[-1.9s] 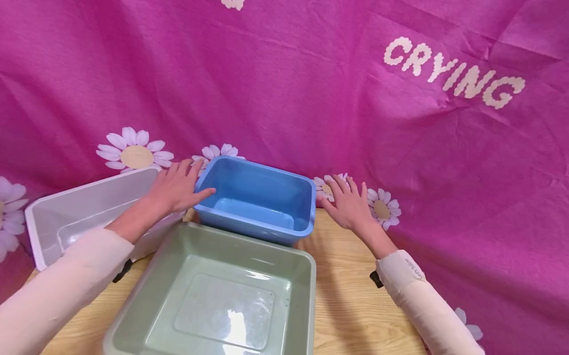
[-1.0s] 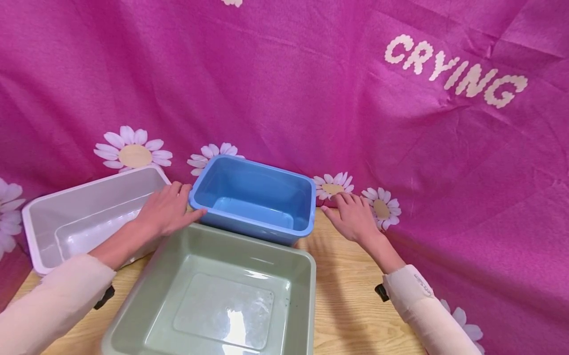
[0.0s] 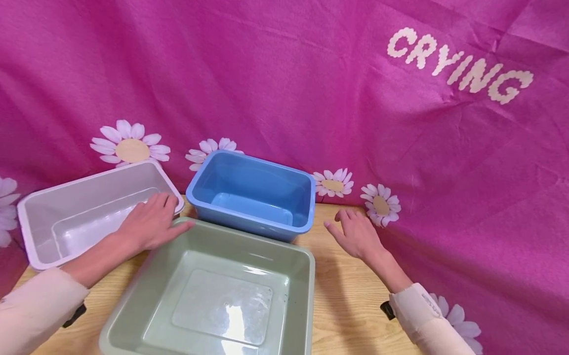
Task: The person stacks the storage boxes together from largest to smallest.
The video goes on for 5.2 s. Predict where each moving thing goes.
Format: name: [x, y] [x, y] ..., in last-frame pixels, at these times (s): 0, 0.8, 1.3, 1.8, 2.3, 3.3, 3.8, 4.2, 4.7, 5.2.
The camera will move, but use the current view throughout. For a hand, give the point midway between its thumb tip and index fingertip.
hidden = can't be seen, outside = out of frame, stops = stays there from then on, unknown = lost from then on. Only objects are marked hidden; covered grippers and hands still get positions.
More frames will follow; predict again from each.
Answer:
left hand: [191, 218] [183, 231] [175, 238] [168, 245] [162, 251] [154, 261] [152, 268] [153, 272] [154, 276] [155, 277]
right hand: [333, 221] [334, 235] [332, 240] [327, 246] [324, 255] [319, 275] [315, 282] [314, 286] [312, 292] [309, 294]

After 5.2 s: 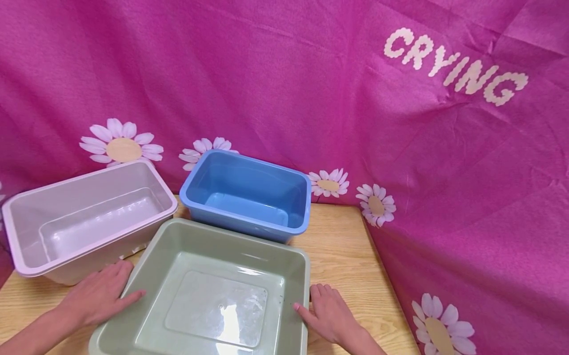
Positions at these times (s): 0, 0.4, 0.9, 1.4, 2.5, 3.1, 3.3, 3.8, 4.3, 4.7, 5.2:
large green plastic tray: [213, 291] [213, 291] [214, 291] [214, 291] [221, 296] [228, 297] [232, 297] [236, 299] stops
left hand: [147, 280] [147, 280] [145, 279] [144, 280] [148, 293] [155, 295] [158, 296] [163, 300] stops
right hand: [304, 296] [303, 299] [306, 300] [308, 300] [315, 294] [321, 291] [323, 292] stops

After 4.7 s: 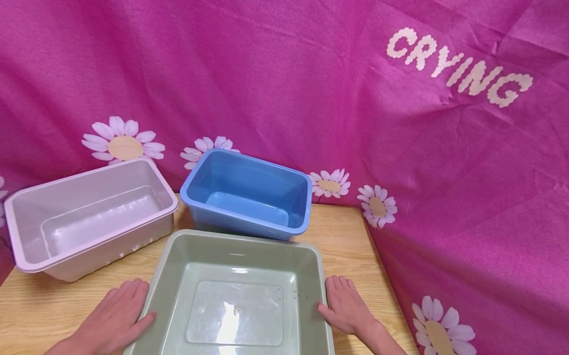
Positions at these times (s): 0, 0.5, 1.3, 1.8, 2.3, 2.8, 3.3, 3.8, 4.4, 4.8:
left hand: [161, 301] [163, 299] [164, 291] [161, 262] [168, 245] [173, 232] [179, 218] [187, 204] [190, 190] [194, 189]
right hand: [325, 292] [325, 293] [324, 286] [324, 270] [324, 256] [320, 246] [320, 236] [320, 227] [319, 218] [313, 215]

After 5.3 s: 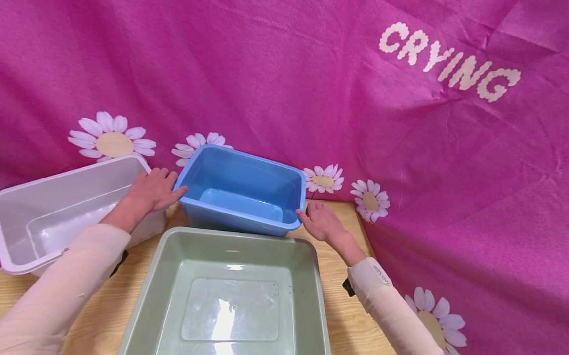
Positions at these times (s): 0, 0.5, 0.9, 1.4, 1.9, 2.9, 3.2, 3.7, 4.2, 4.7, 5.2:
blue plastic box: [241, 191] [241, 191] [242, 191] [242, 192] [242, 192] [242, 189] [243, 186] [245, 182] [245, 176] [248, 173] [247, 180]
left hand: [188, 184] [188, 189] [189, 188] [191, 191] [191, 191] [190, 182] [188, 179] [187, 174] [183, 168] [181, 167] [175, 178]
right hand: [305, 212] [303, 208] [303, 207] [303, 206] [304, 205] [307, 199] [310, 198] [315, 194] [319, 191] [325, 188] [330, 197]

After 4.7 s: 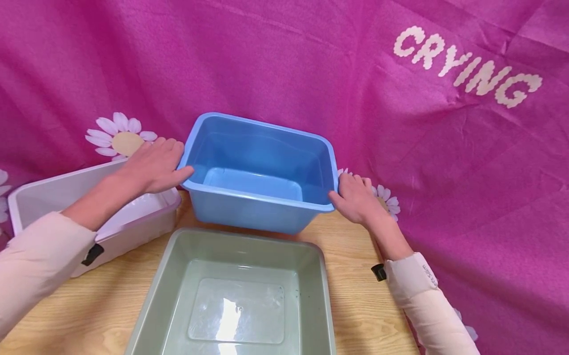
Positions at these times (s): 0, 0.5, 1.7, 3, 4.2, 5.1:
blue plastic box: [259, 175] [258, 182] [253, 208] [248, 245] [245, 266] [242, 275]
left hand: [193, 167] [188, 178] [171, 209] [156, 255] [161, 270] [165, 278]
right hand: [336, 191] [341, 200] [349, 233] [350, 267] [339, 282] [333, 293]

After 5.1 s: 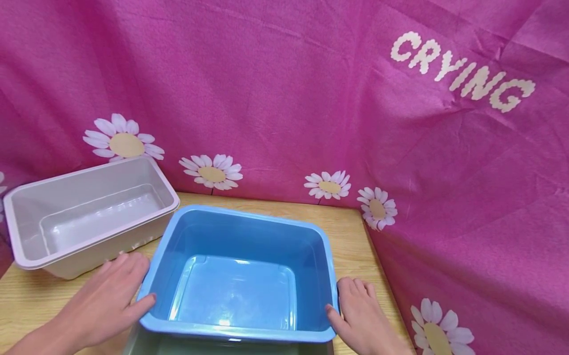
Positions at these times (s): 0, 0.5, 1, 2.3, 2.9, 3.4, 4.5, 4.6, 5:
left hand: [162, 280] [162, 283] [164, 285] [169, 287] [172, 282] [172, 282] [174, 286] [171, 285] [154, 275]
right hand: [331, 295] [328, 297] [325, 299] [325, 296] [326, 287] [325, 288] [329, 288] [333, 282] [329, 261]

